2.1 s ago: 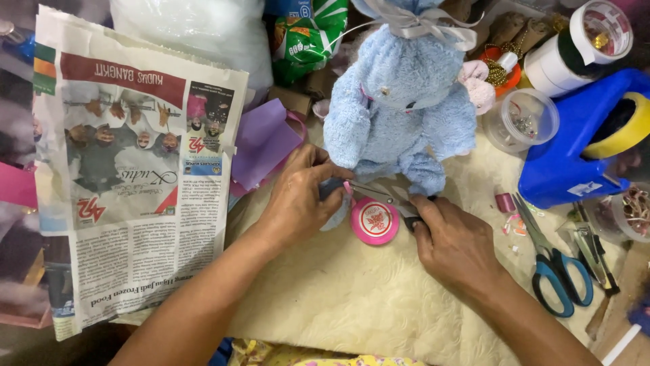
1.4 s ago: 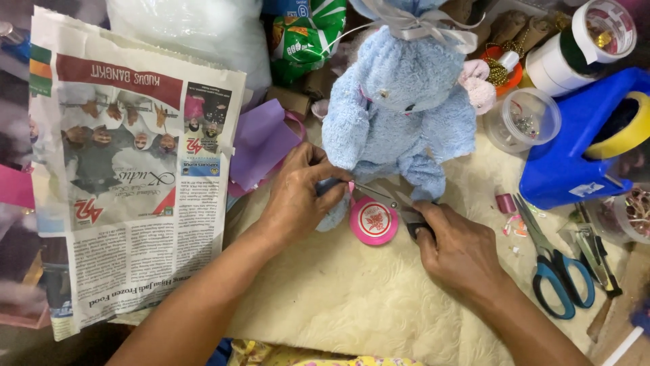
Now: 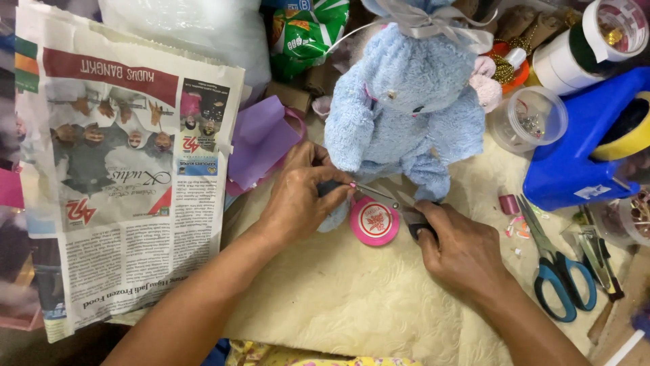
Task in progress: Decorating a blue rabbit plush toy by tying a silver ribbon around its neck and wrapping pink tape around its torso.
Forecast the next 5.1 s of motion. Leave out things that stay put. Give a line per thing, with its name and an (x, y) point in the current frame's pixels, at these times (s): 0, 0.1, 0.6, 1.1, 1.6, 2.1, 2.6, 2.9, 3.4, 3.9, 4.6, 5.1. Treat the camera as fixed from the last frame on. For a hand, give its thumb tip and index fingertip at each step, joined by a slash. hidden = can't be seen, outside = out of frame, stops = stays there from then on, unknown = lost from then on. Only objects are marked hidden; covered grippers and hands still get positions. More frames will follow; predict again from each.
black-handled scissors: (405, 209) (405, 210) (405, 206) (402, 206) (398, 206) (399, 207) (402, 206) (415, 211) (472, 233) (441, 236) (436, 276) (436, 276)
pink ribbon roll: (375, 221) (375, 221) (375, 221) (375, 221) (375, 221) (375, 221) (375, 221) (375, 221) (375, 221) (375, 221) (390, 256) (392, 260)
right hand: (423, 228)/(418, 204) (423, 225)/(418, 203) (426, 218)/(419, 198) (421, 215)/(417, 195) (417, 215)/(412, 197) (420, 212)/(412, 195) (422, 216)/(411, 201) (433, 225)/(427, 201) (476, 269)/(486, 239) (431, 249)/(433, 221) (387, 214)/(384, 207) (369, 191)/(370, 187)

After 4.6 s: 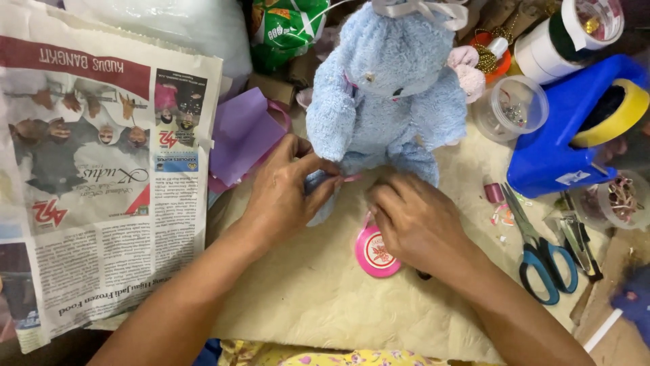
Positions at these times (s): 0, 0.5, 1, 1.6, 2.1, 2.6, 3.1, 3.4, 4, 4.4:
short pink ribbon piece: (347, 180) (346, 183) hidden hidden hidden hidden hidden (341, 180) (333, 174) (331, 175)
left hand: (333, 183)/(332, 176) (336, 181)/(330, 178) (335, 179)/(327, 175) (340, 185)/(331, 184) (341, 182)/(331, 185) (340, 186)/(331, 181) (342, 185)/(332, 183) (338, 184)/(332, 182) (332, 178)/(325, 174) (319, 180)/(316, 175)
right hand: (375, 209)/(372, 203) (357, 187)/(358, 184) (359, 186)/(354, 187) (358, 181)/(355, 187) (355, 182)/(353, 188) (364, 176)/(362, 176) (356, 192)/(350, 195) (356, 195)/(350, 201) (353, 195)/(338, 190) (353, 197)/(336, 184)

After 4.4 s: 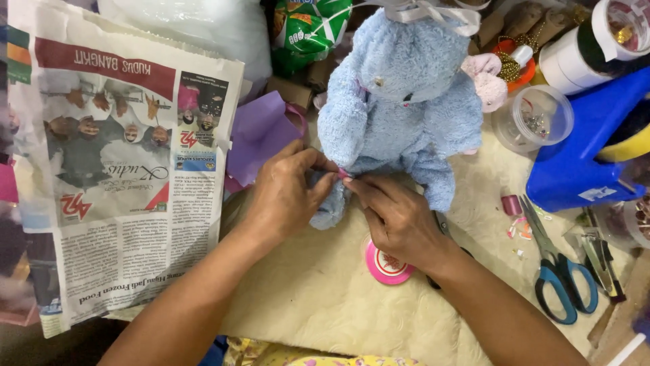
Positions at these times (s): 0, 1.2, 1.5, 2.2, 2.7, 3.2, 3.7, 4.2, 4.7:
blue plush rabbit: (399, 103) (396, 105) (400, 106) (397, 105) (397, 102) (392, 109) (387, 118) stops
teal-handled scissors: (555, 262) (555, 262) (555, 262) (555, 262) (555, 262) (555, 262) (555, 262) (549, 242) (561, 251)
left hand: (331, 180)/(329, 175) (338, 176)/(324, 172) (338, 176)/(324, 175) (339, 173)/(324, 171) (326, 168)/(319, 167) (342, 174)/(318, 171) (342, 176)/(327, 165) (337, 176)/(329, 148) (339, 177)/(331, 148)
right hand: (365, 198)/(348, 185) (357, 202)/(348, 179) (371, 194)/(356, 178) (360, 195)/(346, 178) (357, 198)/(345, 180) (357, 199)/(347, 178) (357, 201)/(347, 181) (547, 241)/(552, 223) (545, 256)/(563, 249)

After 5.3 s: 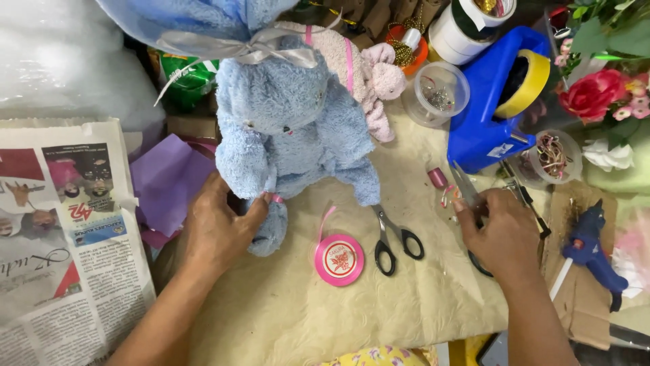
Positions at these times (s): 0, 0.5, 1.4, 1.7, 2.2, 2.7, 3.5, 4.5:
clear plastic cup of pins: (437, 93) (437, 93) (402, 165) (400, 166) (399, 169) (401, 171) (400, 171) (404, 163)
teal-handled scissors: (475, 206) (471, 224) stops
left hand: (263, 200)/(247, 174) (261, 200)/(245, 172) (262, 200)/(246, 190) (259, 201)/(245, 172) (261, 199)/(248, 184) stops
right hand: (463, 205)/(483, 203) (461, 143)/(468, 129) (431, 169)/(429, 156) (426, 162)/(414, 161) (417, 159)/(406, 164) (406, 156)/(405, 160) (407, 157)/(413, 159) (414, 154)/(413, 153)

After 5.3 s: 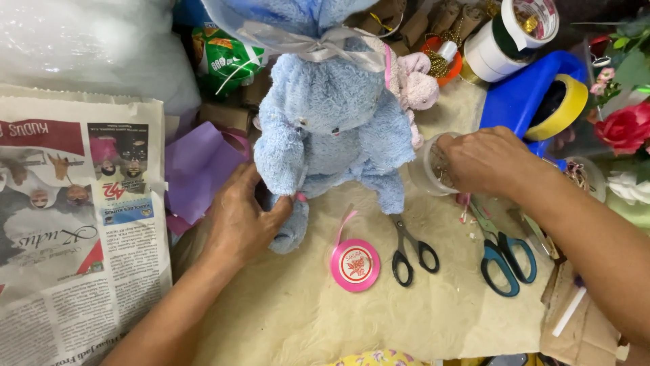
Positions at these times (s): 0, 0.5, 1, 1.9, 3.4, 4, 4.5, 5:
left hand: (290, 199)/(278, 181) (285, 198)/(274, 164) (285, 198)/(273, 166) (292, 197)/(275, 187) stops
right hand: (454, 168)/(455, 157) (464, 157)/(469, 157) (479, 159)/(487, 167) (399, 232)/(393, 226) (375, 230)/(372, 226) (357, 230)/(359, 222) (309, 193)/(304, 193) (306, 189)/(303, 192)

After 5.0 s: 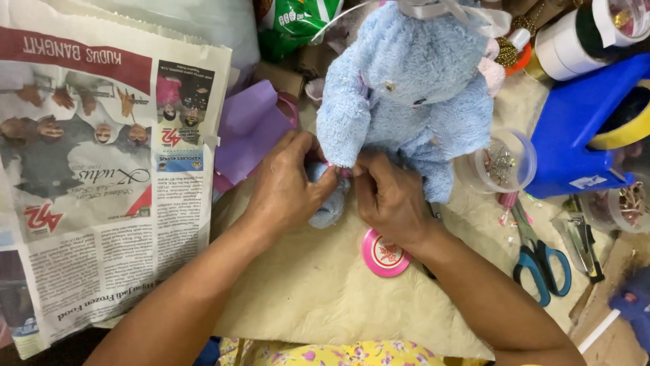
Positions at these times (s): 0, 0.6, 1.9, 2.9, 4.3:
right hand: (357, 165)/(353, 168) (358, 176)/(356, 177) (360, 176)/(352, 179) (356, 180)/(349, 179) (357, 173)/(350, 169)

